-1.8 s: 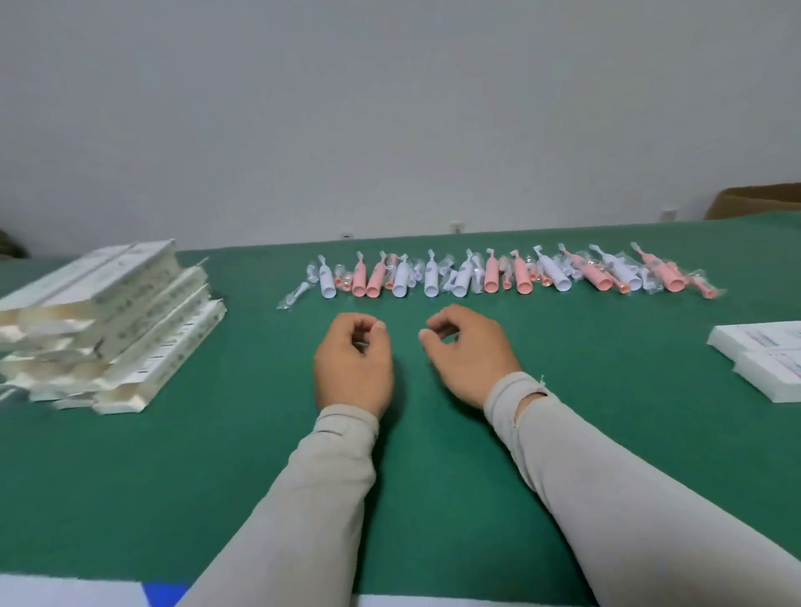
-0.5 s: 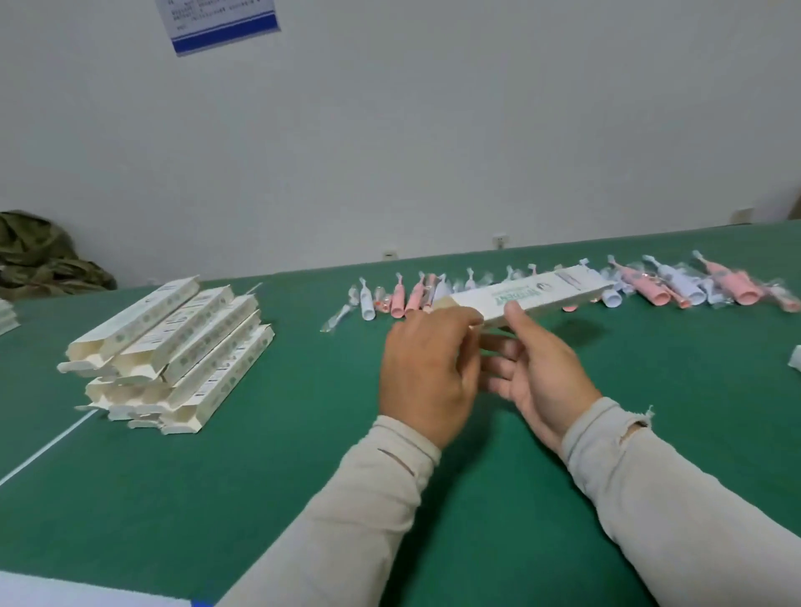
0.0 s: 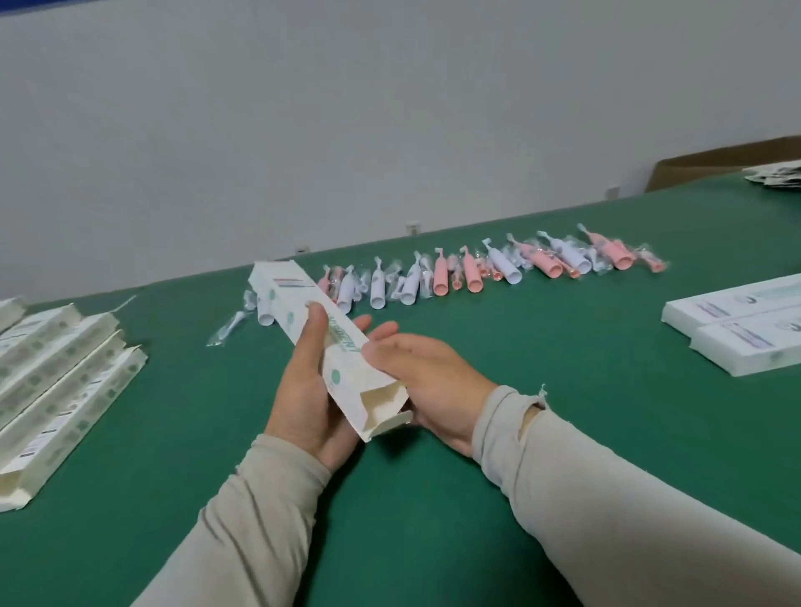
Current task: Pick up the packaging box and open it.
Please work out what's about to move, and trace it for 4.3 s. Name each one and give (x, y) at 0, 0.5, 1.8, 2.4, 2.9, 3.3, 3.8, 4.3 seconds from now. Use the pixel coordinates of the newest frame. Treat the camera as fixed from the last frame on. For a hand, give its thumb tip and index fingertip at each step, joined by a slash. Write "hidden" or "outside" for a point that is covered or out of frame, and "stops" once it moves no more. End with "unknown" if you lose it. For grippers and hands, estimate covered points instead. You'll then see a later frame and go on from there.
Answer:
white toothbrush packaging box: (328, 347) (253, 353) (270, 350) (288, 299) (377, 325) (369, 329) stops
left hand: (318, 304)/(363, 297) (255, 309)/(305, 320) (273, 309)/(322, 327) (328, 302)/(315, 301) (358, 371)/(338, 328) (341, 378)/(326, 345) (341, 380)/(329, 341) (340, 377)/(329, 336)
right hand: (361, 344)/(357, 362) (331, 385)/(347, 378) (348, 368)/(335, 359) (378, 344)/(379, 346) (441, 292)/(432, 276) (425, 332)/(396, 278) (447, 300)/(427, 284) (442, 305)/(420, 286)

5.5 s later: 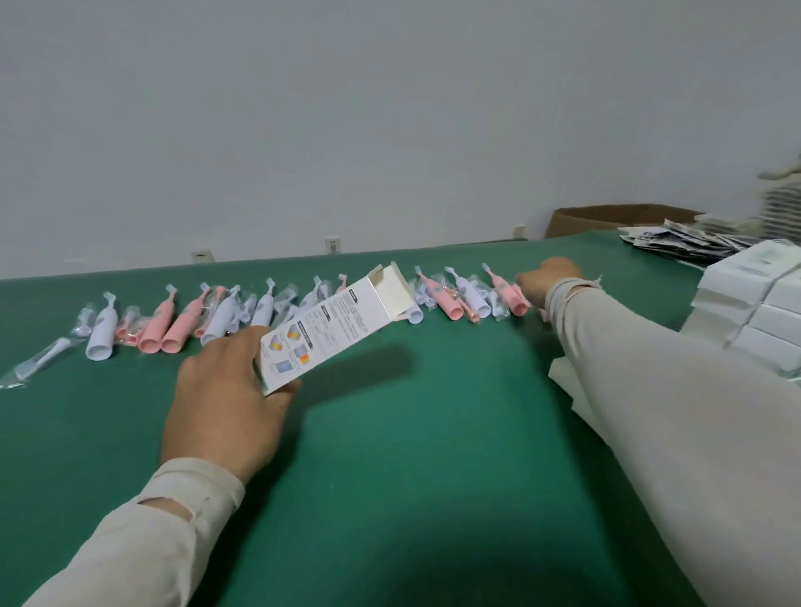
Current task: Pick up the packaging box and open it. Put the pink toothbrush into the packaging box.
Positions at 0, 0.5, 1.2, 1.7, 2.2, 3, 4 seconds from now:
white toothbrush packaging box: (332, 328) (313, 333) (204, 304) (190, 324) (207, 353) (224, 372) (241, 376)
pink electric toothbrush: (507, 292) (502, 281) (330, 375) (274, 436) (346, 361) (364, 327) (295, 383)
wrapped pink brush head: hidden hidden hidden (430, 423) (423, 421) (412, 418) (412, 418)
left hand: (290, 382)/(277, 347) (278, 388)/(269, 346) (185, 380)/(155, 338) (183, 393)/(131, 357) (169, 406)/(135, 364) (191, 410)/(156, 363) (209, 425)/(180, 376)
right hand: (525, 290)/(533, 297) (500, 290)/(503, 267) (342, 389)/(364, 383) (264, 443)/(302, 417) (351, 338)/(371, 355) (387, 293)/(384, 310) (347, 361)/(333, 361)

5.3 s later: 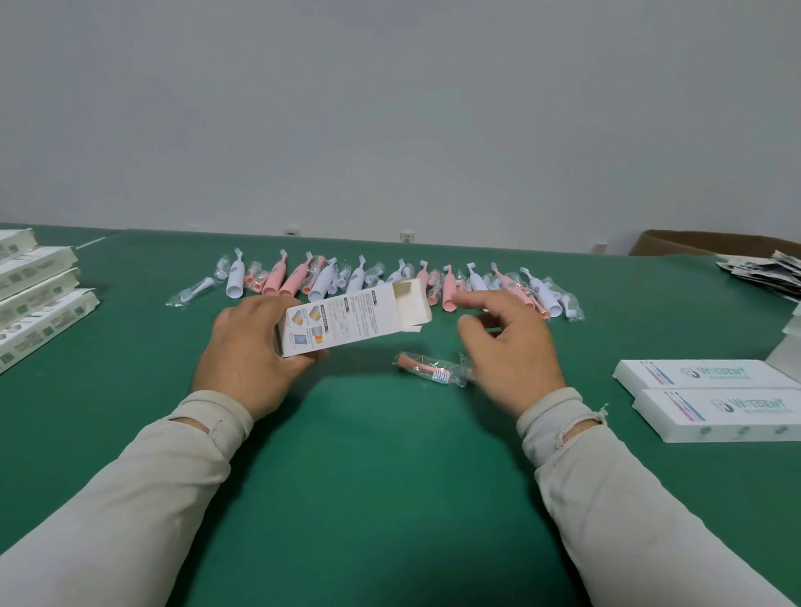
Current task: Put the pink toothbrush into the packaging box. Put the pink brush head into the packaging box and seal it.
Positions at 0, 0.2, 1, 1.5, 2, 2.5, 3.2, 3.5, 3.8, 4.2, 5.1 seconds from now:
white toothbrush packaging box: (352, 319) (340, 312) (355, 322) (372, 334) (364, 330) (373, 338) (345, 318) (347, 321) (361, 331) (371, 340) (363, 335)
wrapped pink brush head: (482, 378) (482, 378) (470, 314) (448, 309) (431, 309) hidden hidden hidden hidden hidden hidden
wrapped pink brush head: (432, 369) (432, 369) (432, 369) (432, 369) (432, 369) (432, 369) (450, 338) (430, 319) (436, 319) (433, 319) hidden
left hand: (321, 350)/(301, 308) (312, 347)/(293, 312) (322, 351)/(304, 311) (334, 356)/(322, 311) (336, 357)/(321, 312) (342, 363)/(334, 316) (312, 346)/(289, 313) (316, 348)/(289, 310) (323, 354)/(309, 310) (336, 362)/(325, 316) (335, 364)/(324, 320)
right hand: (462, 319)/(446, 298) (492, 340)/(478, 331) (465, 303)/(467, 272) (455, 295)/(482, 279) (443, 304)/(445, 305) (406, 305)/(377, 318) (457, 345)/(467, 352) (435, 321)/(436, 326) (446, 319)/(445, 318) (436, 325)/(441, 321) (427, 330)/(418, 307)

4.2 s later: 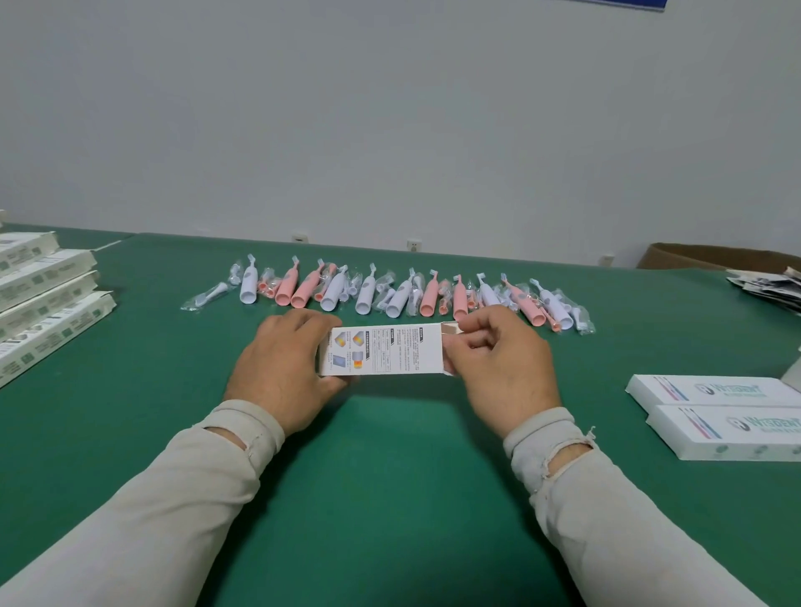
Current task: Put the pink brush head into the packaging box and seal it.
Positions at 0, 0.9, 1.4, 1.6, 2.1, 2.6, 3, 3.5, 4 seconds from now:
white toothbrush packaging box: (386, 349) (377, 344) (379, 343) (379, 342) (380, 339) (379, 341) (419, 342) (519, 348) (712, 387)
left hand: (350, 370)/(340, 324) (349, 372)/(339, 328) (353, 372)/(340, 327) (353, 371)/(338, 327) (353, 367)/(337, 322) (354, 363)/(338, 323) (376, 377)/(363, 329) (410, 363)/(414, 330) (414, 386)/(413, 377)
right hand: (451, 336)/(456, 332) (442, 341)/(433, 317) (440, 337)/(425, 315) (441, 336)/(428, 314) (442, 330)/(445, 322) (439, 332)/(434, 335) (469, 343)/(485, 289) (478, 359)/(477, 341) (618, 392)/(669, 386)

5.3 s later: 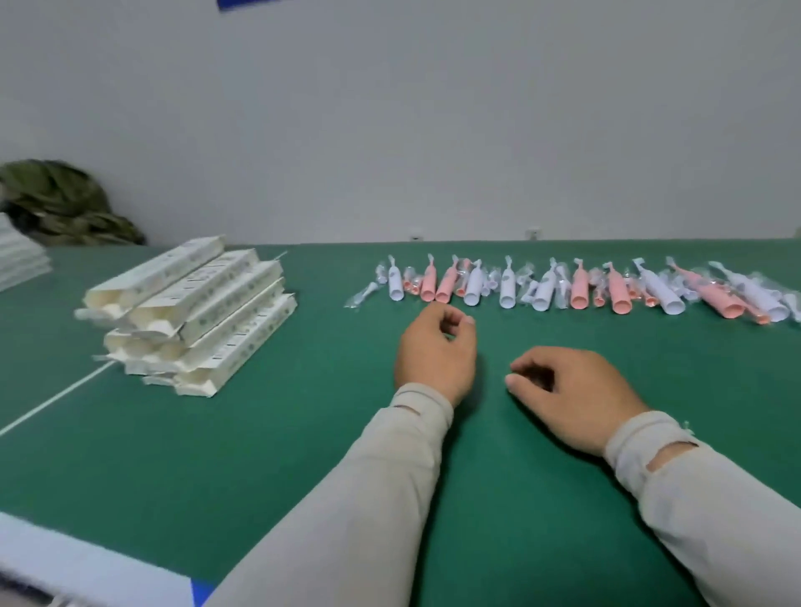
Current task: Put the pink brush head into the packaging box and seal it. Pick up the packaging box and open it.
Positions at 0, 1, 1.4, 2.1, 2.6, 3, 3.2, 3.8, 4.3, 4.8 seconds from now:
white toothbrush packaging box: (155, 275) (147, 269) (151, 267) (641, 280) (517, 336) (434, 318) (461, 306) (468, 312) (469, 319) (468, 312)
left hand: (465, 317)/(464, 329) (139, 288)/(103, 305) (131, 290)/(121, 287) (604, 345)/(592, 343) (514, 287)/(539, 310) (411, 274)/(450, 267) (460, 272)/(495, 273) (466, 283)/(500, 274) (473, 280)/(477, 263) (481, 280)/(479, 264)
right hand: (505, 379)/(510, 376) (511, 380)/(516, 385) (505, 379)/(508, 385) (592, 301)/(565, 303) (529, 345)/(504, 355) (503, 357)/(517, 341) (510, 362)/(518, 349) (508, 354)/(529, 368) (513, 360)/(516, 355) (518, 354)/(512, 344)

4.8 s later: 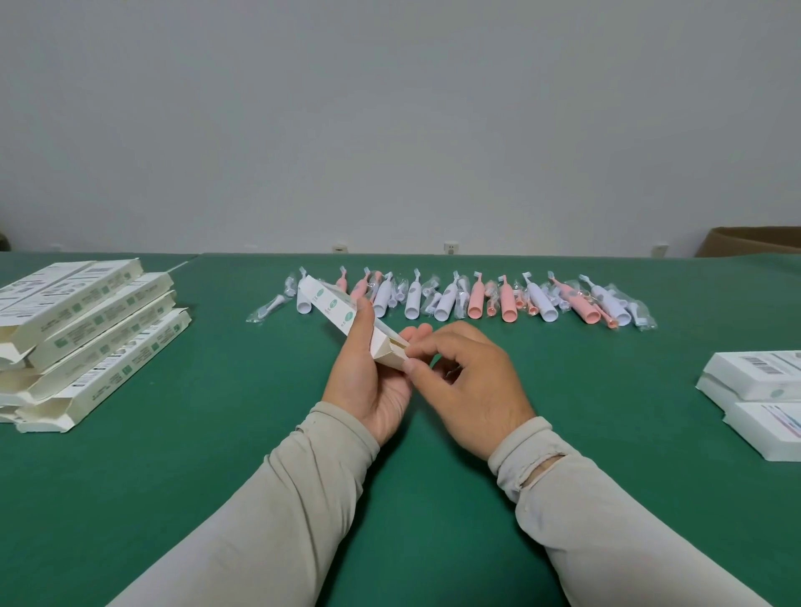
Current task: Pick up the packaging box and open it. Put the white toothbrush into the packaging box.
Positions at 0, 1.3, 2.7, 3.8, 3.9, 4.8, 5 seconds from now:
white toothbrush packaging box: (357, 325) (447, 327) (466, 305) (378, 303) (382, 302) (401, 321) (404, 322)
white electric toothbrush: (607, 302) (607, 302) (612, 300) (453, 387) (451, 383) (570, 293) (554, 299)
left hand: (374, 293)/(376, 277) (431, 362)/(399, 334) (454, 331)/(420, 302) (368, 344)/(337, 321) (369, 342)/(339, 318) (378, 353)/(359, 306) (384, 355)/(364, 307)
right hand: (408, 364)/(401, 354) (517, 308)/(509, 312) (607, 300)/(619, 310) (442, 393)/(457, 375) (435, 393)/(463, 389) (573, 283)/(582, 272) (557, 292)/(564, 280)

